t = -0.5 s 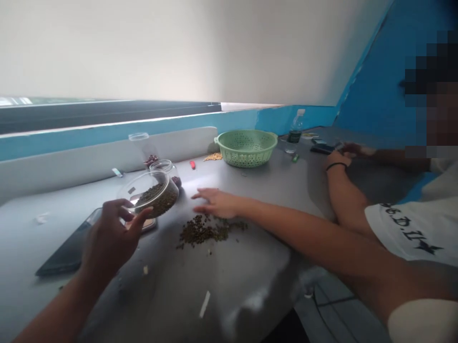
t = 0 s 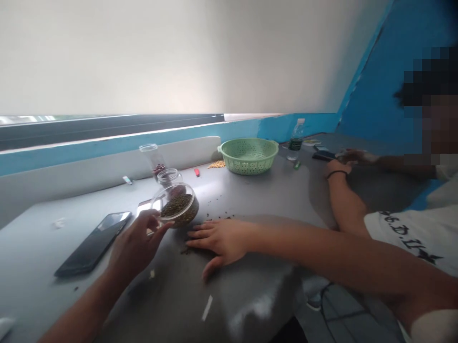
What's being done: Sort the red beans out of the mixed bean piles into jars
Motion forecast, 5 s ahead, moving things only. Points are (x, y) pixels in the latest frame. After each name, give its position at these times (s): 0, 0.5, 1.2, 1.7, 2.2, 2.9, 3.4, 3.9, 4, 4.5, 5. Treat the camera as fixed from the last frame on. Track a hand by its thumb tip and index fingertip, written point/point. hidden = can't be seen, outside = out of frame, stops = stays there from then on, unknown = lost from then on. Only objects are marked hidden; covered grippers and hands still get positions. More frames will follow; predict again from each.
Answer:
shallow clear jar of mung beans: (177, 207) (178, 210) (183, 210) (184, 210) (175, 208) (178, 216) (163, 213) (148, 204) (157, 208) (186, 205) (188, 205)
pile of loose green mung beans: (204, 233) (201, 240) (207, 239) (194, 247) (193, 245) (209, 238) (209, 238) (209, 238) (209, 238) (206, 236) (211, 236)
left hand: (168, 223)/(157, 217) (171, 222)/(164, 215) (208, 246)/(195, 228) (180, 219)/(171, 219) (173, 220)/(158, 219) (173, 225)/(160, 220) (154, 223)/(145, 213) (144, 219)/(125, 217) (151, 220)/(133, 219) (184, 217)/(174, 209) (215, 251)/(200, 228)
right hand: (202, 284)/(184, 247) (214, 248)/(202, 221) (211, 255)/(211, 225) (196, 251)/(199, 245) (194, 238)/(208, 236) (162, 207)/(167, 206) (142, 205)/(155, 205) (194, 205)/(196, 203) (195, 217)/(195, 212) (221, 242)/(208, 215) (217, 260)/(201, 228)

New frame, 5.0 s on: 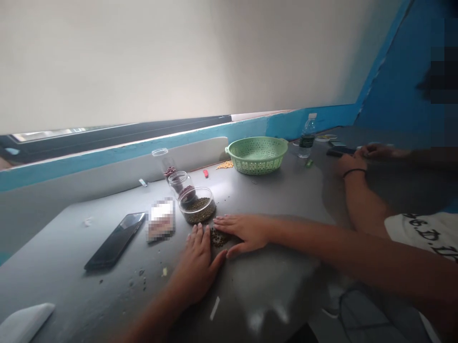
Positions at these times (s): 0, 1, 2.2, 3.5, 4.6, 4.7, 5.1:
pile of loose green mung beans: (220, 236) (233, 233) (226, 235) (240, 232) (232, 231) (232, 231) (223, 241)
left hand: (223, 250)/(209, 228) (241, 239)/(235, 219) (210, 234)/(215, 222) (250, 243)/(233, 209) (213, 207)/(223, 195) (209, 208)/(213, 194) unknown
right hand: (225, 260)/(210, 228) (231, 220)/(222, 208) (218, 231)/(216, 224) (226, 197)/(224, 201) (227, 207)/(222, 208) (224, 226)/(219, 216) (221, 249)/(222, 239)

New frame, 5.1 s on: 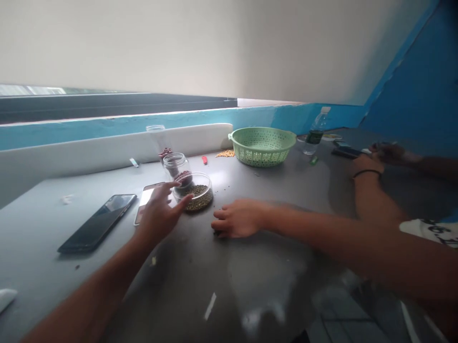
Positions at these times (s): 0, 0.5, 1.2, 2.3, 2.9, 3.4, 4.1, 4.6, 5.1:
pile of loose green mung beans: (220, 232) (219, 228) (228, 224) (228, 224) (232, 222) (226, 225) (226, 223) (229, 223) (231, 225)
right hand: (218, 240)/(219, 230) (215, 235)/(230, 229) (170, 182)/(180, 186) (218, 181)/(219, 181) (246, 225)/(243, 197) (227, 228)/(226, 206) (224, 235)/(224, 207) (225, 195)/(220, 191) unknown

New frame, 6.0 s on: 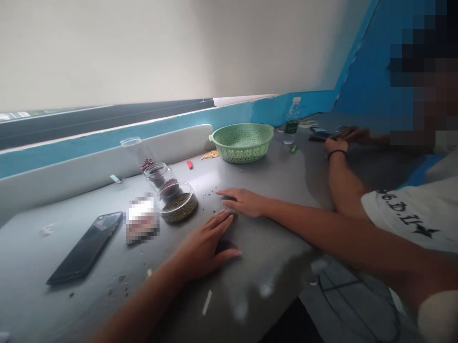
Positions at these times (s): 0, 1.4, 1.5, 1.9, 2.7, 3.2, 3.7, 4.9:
left hand: (238, 251)/(232, 216) (247, 227)/(251, 212) (245, 224)/(251, 214) (235, 231)/(241, 219) (164, 211)/(164, 206) (206, 248)/(215, 240) (208, 247)/(213, 247) (165, 224)/(150, 241)
right hand: (219, 202)/(212, 192) (242, 175)/(230, 186) (241, 175)/(230, 186) (232, 194)/(230, 200) (211, 243)/(209, 225) (211, 225)/(211, 222) (210, 226)/(211, 222) (206, 228)/(213, 224)

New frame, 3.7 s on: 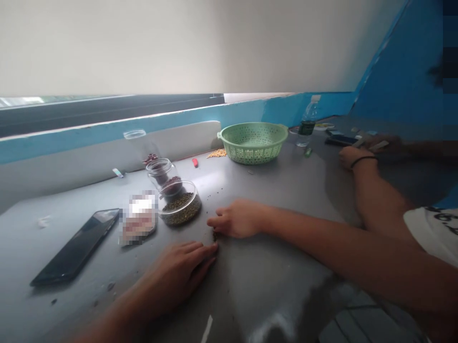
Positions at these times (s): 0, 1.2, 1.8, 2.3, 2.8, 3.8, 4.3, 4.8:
pile of loose green mung beans: (216, 235) (211, 229) (226, 224) (230, 225) stops
left hand: (211, 256)/(216, 255) (164, 226)/(146, 243) (156, 222)/(141, 238) (173, 233)/(156, 246) (174, 233)/(171, 238) (198, 242)/(203, 222) (203, 239)/(209, 220) (207, 239)/(212, 222)
right hand: (214, 230)/(215, 225) (209, 232)/(218, 227) (207, 212)/(224, 214) unknown

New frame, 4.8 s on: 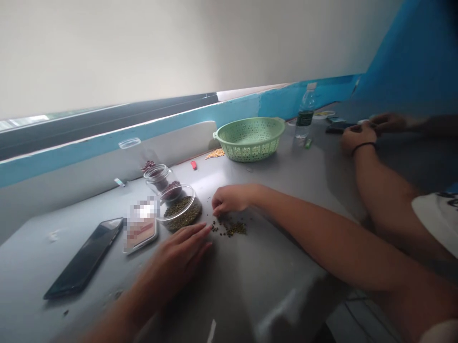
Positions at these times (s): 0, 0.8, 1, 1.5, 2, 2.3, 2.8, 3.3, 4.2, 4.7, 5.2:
left hand: (209, 245)/(213, 227) (237, 230)/(235, 206) (245, 241)/(239, 208) (261, 236)/(264, 223) (186, 231)/(189, 237) (174, 218)/(169, 203) (182, 221)/(168, 222) (179, 225)/(168, 226) (177, 224)/(167, 210) (193, 233)/(210, 218) (206, 233)/(219, 225)
right hand: (215, 216)/(217, 218) (216, 184)/(217, 186) (220, 188)/(220, 189) (225, 187)/(224, 188) (218, 247)/(227, 218) (219, 236)/(229, 228) (218, 232)/(234, 227) (160, 194)/(180, 193) (158, 211)/(171, 203) (224, 193)/(220, 195) (242, 220)/(235, 221)

